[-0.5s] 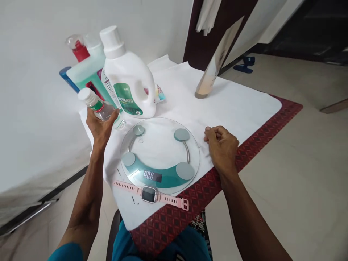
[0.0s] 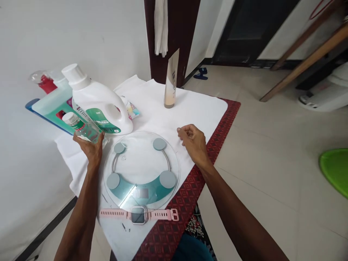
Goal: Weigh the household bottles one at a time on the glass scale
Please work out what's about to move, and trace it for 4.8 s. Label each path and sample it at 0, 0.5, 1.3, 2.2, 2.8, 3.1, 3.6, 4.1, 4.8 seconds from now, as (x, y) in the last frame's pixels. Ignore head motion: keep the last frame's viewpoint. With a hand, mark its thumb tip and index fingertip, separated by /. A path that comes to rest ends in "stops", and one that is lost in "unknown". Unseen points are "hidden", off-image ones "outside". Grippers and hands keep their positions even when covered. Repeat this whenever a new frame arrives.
beige squeeze tube: (172, 80) (173, 74) (143, 124) (133, 125) (132, 136) (68, 151) (61, 139) stops
right hand: (177, 126)/(181, 131) (159, 94)/(172, 82) (127, 168)/(131, 146) (173, 116)/(170, 128) (169, 120)/(169, 130) (168, 120)/(169, 130) (167, 122)/(169, 128) (165, 123)/(168, 128) unknown

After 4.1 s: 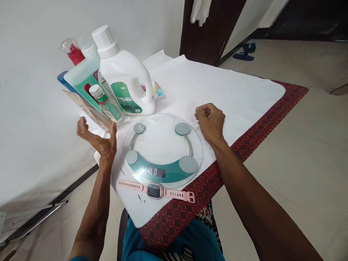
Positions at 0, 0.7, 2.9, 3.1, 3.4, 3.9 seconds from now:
large white detergent jug: (126, 80) hidden (163, 105) (163, 105) (163, 105) (151, 100)
left hand: (118, 125)/(85, 116) (135, 116)/(141, 118) (137, 117)/(141, 120) (139, 118)/(142, 121) (138, 117)/(140, 123) (140, 120)/(139, 126)

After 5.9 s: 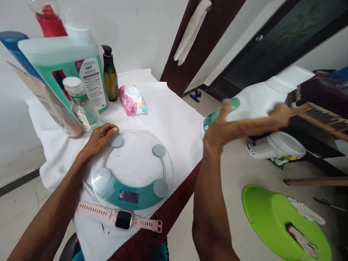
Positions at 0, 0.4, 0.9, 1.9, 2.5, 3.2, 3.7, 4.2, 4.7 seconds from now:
pink wet wipes pack: (133, 100) (128, 98) (140, 119) (134, 160) (134, 160) (140, 155) (184, 115) (204, 114) (196, 112)
left hand: (120, 127)/(119, 132) (116, 129)/(117, 133) (115, 133)/(116, 134) (117, 130)/(117, 133) (111, 125)/(115, 125) (133, 167)/(135, 142) (185, 123)/(168, 106) (200, 116)/(190, 102) (159, 116)/(149, 91)

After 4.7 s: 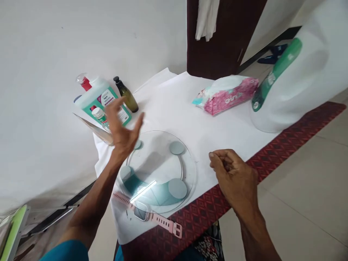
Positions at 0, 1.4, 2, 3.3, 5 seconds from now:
small clear bottle with white cap: (101, 117) (101, 117) (101, 117) (101, 117) (109, 123)
beige squeeze tube: (95, 129) (128, 133) (138, 125) (143, 102) (203, 57)
left hand: (145, 117)/(127, 102) (156, 156)/(142, 135) (106, 137)/(118, 134) (171, 121)/(158, 111) (120, 123)/(100, 118)

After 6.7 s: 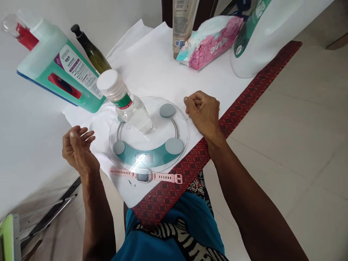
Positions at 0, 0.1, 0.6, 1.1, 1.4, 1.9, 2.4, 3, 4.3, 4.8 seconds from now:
small clear bottle with white cap: (129, 107) (129, 107) (126, 107) (159, 34) (169, 35) (173, 35) stops
translucent jug of green liquid: (63, 69) (63, 69) (63, 69) (63, 69) (63, 69) (63, 69) (69, 80) (48, 76) (110, 91) (110, 91)
left hand: (74, 130)/(82, 130) (78, 130)/(84, 129) (145, 118)/(126, 106) (178, 47)/(158, 38) (182, 46)/(166, 40) (103, 61)/(64, 48) (55, 72)/(60, 90) (33, 82)/(45, 109) (102, 127)/(98, 135) (89, 123)/(93, 132)

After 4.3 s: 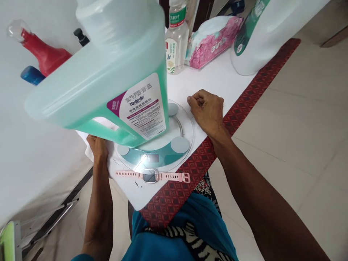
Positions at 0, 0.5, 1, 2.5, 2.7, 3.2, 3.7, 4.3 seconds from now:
translucent jug of green liquid: (117, 91) (117, 91) (108, 96) (137, 24) stops
dark olive pump bottle: (82, 38) hidden hidden hidden (100, 66) (112, 94) (134, 105) (131, 110)
left hand: (106, 129)/(102, 137) (94, 125)/(98, 135) (104, 90)/(93, 127) unknown

